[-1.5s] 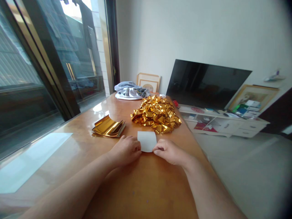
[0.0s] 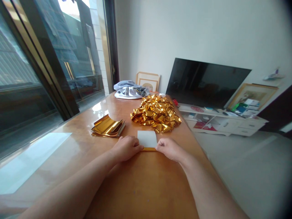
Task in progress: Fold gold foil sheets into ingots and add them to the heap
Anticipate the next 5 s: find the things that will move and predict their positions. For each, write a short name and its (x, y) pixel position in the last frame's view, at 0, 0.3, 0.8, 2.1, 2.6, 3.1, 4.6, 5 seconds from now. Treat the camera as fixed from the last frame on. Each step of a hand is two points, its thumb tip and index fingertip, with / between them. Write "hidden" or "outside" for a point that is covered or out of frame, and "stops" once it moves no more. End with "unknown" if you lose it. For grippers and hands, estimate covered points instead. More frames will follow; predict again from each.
left hand: (144, 147)/(136, 151) (143, 147)/(136, 151) (143, 148)/(136, 150) (147, 150)/(152, 151) (146, 151)/(152, 151) (146, 150)/(152, 152) (139, 149)/(144, 150) (137, 150)/(143, 150)
right hand: (157, 148)/(159, 151) (157, 149)/(160, 152) (157, 148)/(160, 152) (159, 149)/(161, 150) (157, 158)/(154, 155) (164, 154)/(164, 156) (151, 151)/(149, 150) (146, 150)/(144, 146)

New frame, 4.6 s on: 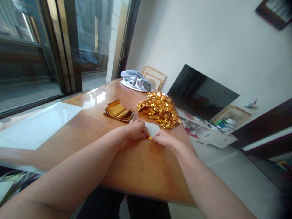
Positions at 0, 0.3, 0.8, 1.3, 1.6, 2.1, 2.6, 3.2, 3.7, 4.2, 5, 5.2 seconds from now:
gold foil sheet with white back: (151, 131) (151, 130) (151, 130) (152, 131) (153, 131) (153, 131) (152, 132) (154, 129) (155, 125) (152, 127) (150, 129) (150, 130)
left hand: (145, 136)/(149, 138) (144, 137)/(148, 138) (145, 137)/(149, 137) (145, 136)/(148, 135) (145, 136)/(147, 135) (144, 135)/(147, 135) (143, 136)/(146, 136) (149, 125)/(145, 129) (157, 129)/(156, 129) (149, 134)/(150, 135) (146, 135)/(147, 136) (144, 134)/(145, 135)
right hand: (154, 141)/(153, 139) (150, 138)/(148, 135) (146, 139)/(150, 138) unknown

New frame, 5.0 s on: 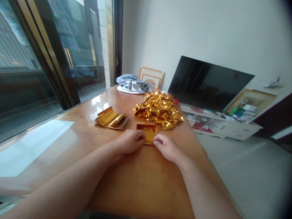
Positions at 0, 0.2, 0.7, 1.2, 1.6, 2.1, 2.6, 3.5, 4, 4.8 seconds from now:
left hand: (142, 142)/(144, 142) (140, 140)/(141, 141) (138, 139)/(135, 141) (138, 140)/(135, 142) (138, 140)/(136, 141) (143, 144)/(150, 144) (146, 147)/(147, 149) (144, 147)/(146, 149) (142, 145)/(145, 148) (134, 142)/(137, 145)
right hand: (155, 142)/(154, 144) (155, 141)/(155, 141) (155, 140)/(156, 139) (154, 140)/(156, 140) (155, 141)/(156, 140) (154, 141)/(156, 140) (158, 140)/(159, 140) (166, 148)/(159, 147) (157, 150)/(151, 149) (153, 156)/(143, 144)

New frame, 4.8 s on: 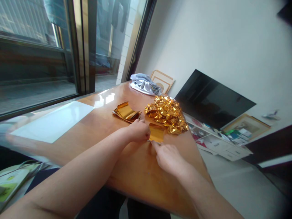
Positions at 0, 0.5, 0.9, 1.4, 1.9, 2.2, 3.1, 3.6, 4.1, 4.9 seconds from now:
gold foil sheet with white back: (156, 134) (156, 134) (156, 134) (155, 132) (156, 132) (157, 133) (156, 134) (156, 134) (164, 126) (160, 125)
right hand: (161, 154)/(152, 141) (160, 154)/(151, 140) (160, 153)/(150, 141) (157, 151)/(150, 144) (157, 152)/(147, 142) (161, 151)/(152, 143) (164, 134)/(168, 126) (164, 133)/(164, 132) (175, 130)/(176, 131) (170, 132)/(172, 136)

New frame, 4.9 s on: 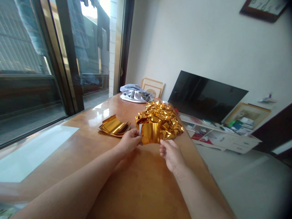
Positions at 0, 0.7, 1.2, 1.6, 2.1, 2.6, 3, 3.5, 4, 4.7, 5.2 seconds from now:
gold foil sheet with white back: (150, 134) (155, 148) (151, 147) (151, 147) (150, 146) (150, 144) (150, 130) (153, 140) (151, 155) (151, 160) (149, 147)
left hand: (144, 138)/(142, 138) (144, 148)/(145, 148) (145, 153)/(145, 154) (144, 153)/(146, 156) (143, 150)/(143, 150) (144, 149)/(146, 149) (147, 137)/(147, 134) (149, 141)/(148, 137) (140, 144)/(144, 146) (136, 150)/(141, 154) (143, 150)/(138, 152)
right hand: (161, 140)/(164, 143) (167, 136)/(162, 138) (153, 159)/(154, 156) (156, 157)/(153, 160) (157, 153)/(157, 154) (155, 150)/(155, 151) (163, 139)/(160, 149) (154, 149)/(154, 147) (163, 151)/(158, 150) (162, 159)/(157, 160) (156, 151)/(161, 158)

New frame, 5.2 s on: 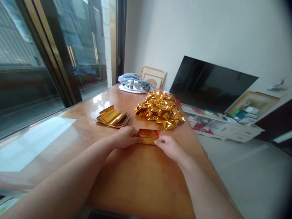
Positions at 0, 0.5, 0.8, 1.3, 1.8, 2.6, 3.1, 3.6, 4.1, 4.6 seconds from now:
left hand: (142, 140)/(137, 142) (142, 140)/(135, 141) (141, 140)/(135, 140) (141, 140)/(136, 138) (148, 146)/(152, 145) (145, 145)/(152, 146) (143, 143)/(151, 145) (141, 141)/(148, 143) stops
right hand: (155, 141)/(160, 147) (155, 142)/(159, 147) (155, 141)/(159, 146) (155, 142)/(159, 145) (155, 142)/(159, 143) (157, 143)/(161, 146) (155, 146)/(151, 146) (152, 151)/(146, 148) (149, 152)/(143, 146) (145, 151)/(141, 147)

